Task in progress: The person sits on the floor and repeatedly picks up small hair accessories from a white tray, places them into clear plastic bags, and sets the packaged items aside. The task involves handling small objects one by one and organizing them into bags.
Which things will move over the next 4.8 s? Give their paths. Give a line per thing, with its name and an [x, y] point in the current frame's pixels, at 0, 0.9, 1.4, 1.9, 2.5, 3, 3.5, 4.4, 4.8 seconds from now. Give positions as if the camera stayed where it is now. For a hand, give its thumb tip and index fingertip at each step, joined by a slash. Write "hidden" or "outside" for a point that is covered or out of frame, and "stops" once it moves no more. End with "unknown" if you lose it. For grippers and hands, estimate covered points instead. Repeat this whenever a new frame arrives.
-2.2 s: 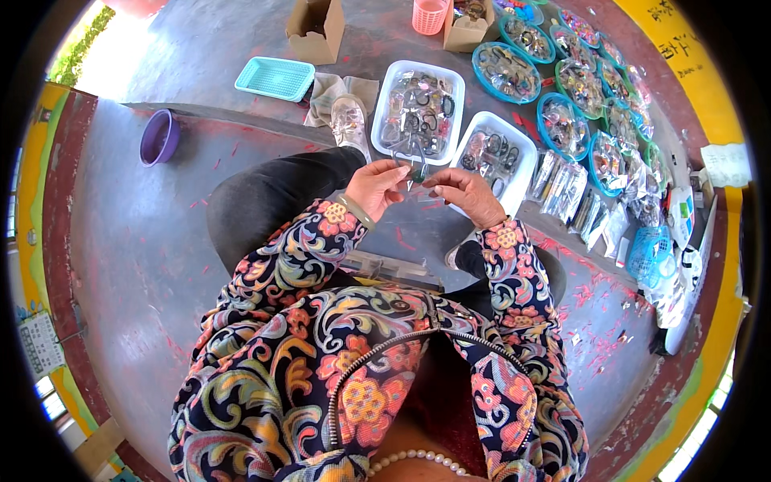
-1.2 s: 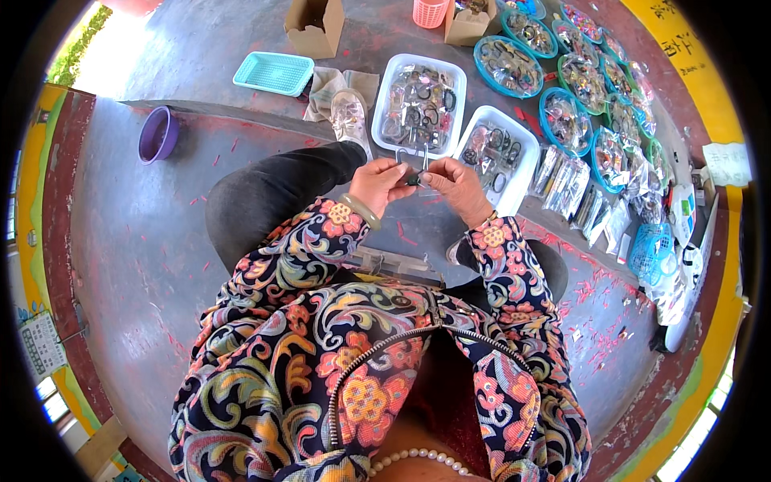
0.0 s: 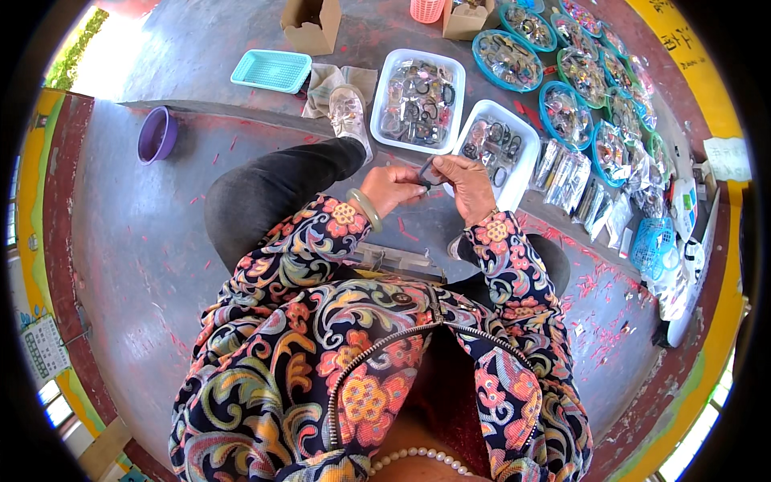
bagged dark hair tie with green ornament: [431, 174] [420, 173] [411, 176] [410, 170] [415, 102] hidden hidden hidden hidden
bagged black ring hair tie: [500, 176] [500, 176] [500, 176] [500, 176] hidden hidden [506, 183] [473, 147] [413, 146]
left hand: [419, 190]/[421, 184] [404, 157]/[409, 154] [394, 152]/[404, 153] [386, 147]/[390, 143] [399, 168]/[408, 163] [400, 173]/[410, 168] [405, 178]/[413, 174] [411, 175]/[417, 174] [395, 155]/[402, 154]
right hand: [441, 161]/[434, 162] [431, 169]/[429, 168] [425, 176]/[422, 175] [426, 173]/[423, 171] [419, 96]/[419, 97] [459, 93]/[456, 94] [503, 175]/[505, 179] [487, 153]/[479, 155] [438, 170]/[430, 169]

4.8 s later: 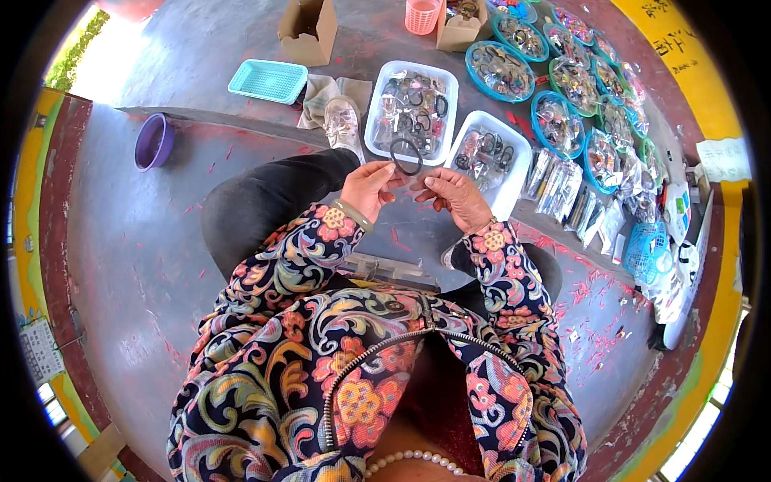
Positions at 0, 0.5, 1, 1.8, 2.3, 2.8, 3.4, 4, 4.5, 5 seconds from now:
bagged black ring hair tie: [406, 158] [409, 166] [422, 188] [425, 196] [420, 188] [424, 189] [404, 172] [426, 153] [396, 125] [396, 125]
left hand: [389, 167]/[396, 166] [396, 173]/[398, 171] [412, 193]/[414, 190] [416, 202]/[417, 199] [414, 201]/[416, 200] [416, 204]/[418, 202] [403, 187]/[404, 183] [406, 195]/[408, 188] [409, 202]/[415, 199] [415, 213]/[421, 215]
right hand: [431, 181]/[423, 180] [423, 185]/[418, 186] [433, 177]/[426, 174] [430, 178]/[423, 179] [436, 170]/[428, 172] [437, 170]/[431, 176] [423, 181]/[420, 178] [436, 167]/[433, 170] [434, 145]/[431, 148] [493, 186]/[496, 188]

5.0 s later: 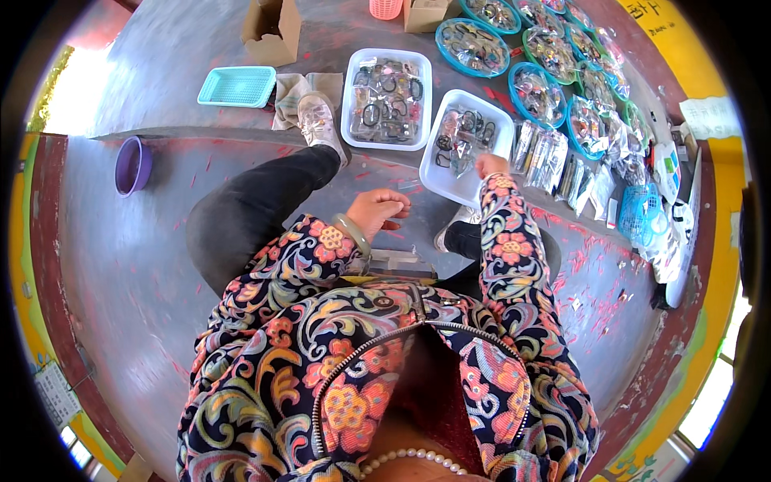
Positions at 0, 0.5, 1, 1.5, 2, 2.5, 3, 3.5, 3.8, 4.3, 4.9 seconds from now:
bagged teal hair tie: hidden [463, 154] [462, 153] [464, 154] [466, 143] [388, 161] [387, 163] [385, 164] [388, 168] [384, 163] [397, 181]
left hand: [399, 203]/[406, 204] [394, 204]/[401, 205] [395, 203]/[401, 205] [396, 205]/[403, 206] [396, 198]/[401, 199] [379, 163]/[385, 164] [376, 162]/[384, 161] [371, 160]/[379, 158] [378, 165]/[383, 164] [376, 164]/[382, 165] [392, 178]/[397, 182]
right hand: [477, 163]/[480, 165] [453, 169]/[462, 168] [456, 167]/[469, 161] [468, 165]/[476, 165] [480, 145]/[479, 139] [412, 165]/[404, 152] [409, 170]/[408, 171] [403, 171]/[401, 170] [404, 174]/[404, 174] [400, 172]/[398, 175] [403, 173]/[399, 169]

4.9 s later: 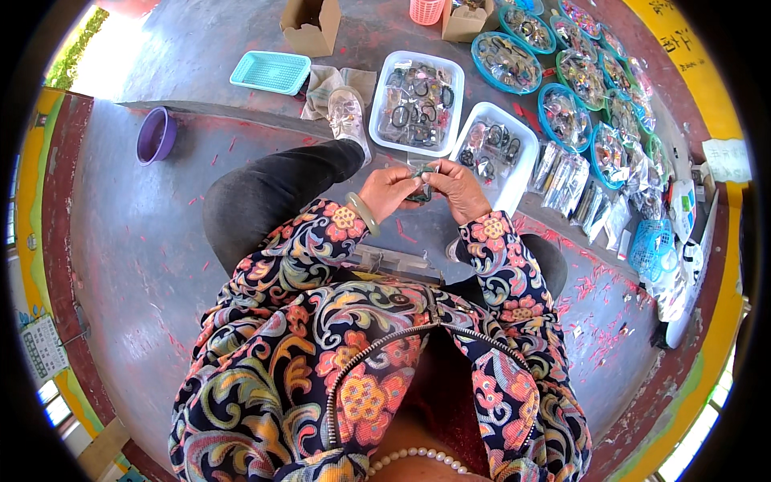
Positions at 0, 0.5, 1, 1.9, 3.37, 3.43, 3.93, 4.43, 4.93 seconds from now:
bagged teal hair tie: [420, 183] [419, 183] [422, 190] [422, 191] [427, 162] [428, 160] [420, 177] stops
left hand: [415, 179]/[420, 183] [414, 178]/[418, 179] [419, 187]/[422, 189] [419, 188]/[420, 192] [414, 186]/[417, 161] [412, 180]/[412, 153] [412, 174]/[411, 170] stops
right hand: [427, 175]/[424, 172] [428, 172]/[426, 168] [434, 167]/[430, 167] [431, 166]/[427, 162] [425, 167]/[420, 160] [432, 165]/[424, 159] [428, 174]/[428, 170] [428, 167]/[425, 168] [434, 161]/[426, 165]

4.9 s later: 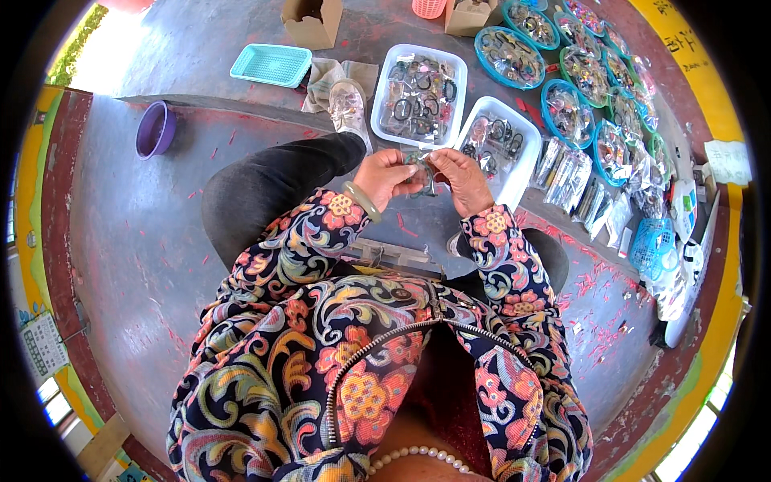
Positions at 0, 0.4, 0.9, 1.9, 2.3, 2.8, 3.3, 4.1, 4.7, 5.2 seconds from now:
bagged teal hair tie: [420, 170] [422, 174] [420, 178] [422, 182] [426, 187] [421, 179] [413, 170] [473, 134] [482, 130] hidden
left hand: [412, 166]/[417, 163] [416, 170]/[421, 166] [419, 176]/[423, 172] [413, 170]/[417, 171] [418, 174]/[424, 177] [411, 167]/[416, 168] [400, 159]/[405, 159] [432, 207]/[439, 209] [428, 208]/[435, 211] [425, 206]/[429, 210]
right hand: [437, 155]/[429, 159] [435, 156]/[431, 161] [424, 169]/[425, 165] [433, 159]/[428, 157] [432, 160]/[428, 157] [434, 154]/[426, 153] [426, 172]/[424, 168] [472, 139]/[474, 139] [484, 129]/[483, 128] [494, 171]/[497, 170]

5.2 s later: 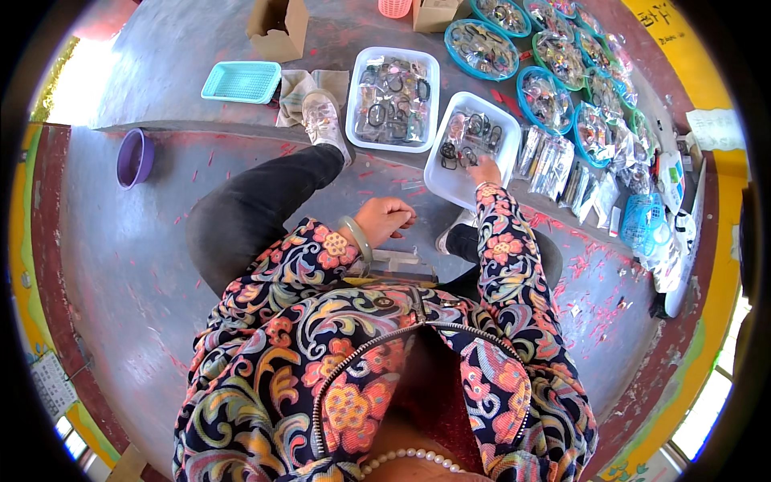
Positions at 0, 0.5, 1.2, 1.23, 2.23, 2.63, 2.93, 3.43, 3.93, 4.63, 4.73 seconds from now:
bagged black hair tie with red ornament: [469, 158] [467, 159] [407, 170] [404, 170] [408, 184] [415, 170] [397, 181] [403, 178] stops
left hand: [408, 213]/[413, 216] [405, 212]/[410, 215] [397, 176]/[402, 171] [397, 177]/[402, 171] [402, 186]/[405, 188] [395, 181]/[397, 178] [378, 164]/[381, 163] [389, 172]/[391, 165] [387, 172]/[391, 170] [394, 179]/[398, 176] [394, 178]/[398, 175]
right hand: [475, 166]/[478, 164] [477, 168]/[479, 167] [424, 180]/[417, 168] [420, 181]/[413, 170] [416, 171]/[415, 170] [431, 160]/[430, 161] [412, 185]/[409, 181] [414, 175]/[409, 173] [410, 179]/[406, 175] [411, 173]/[406, 172] [414, 171]/[408, 170]

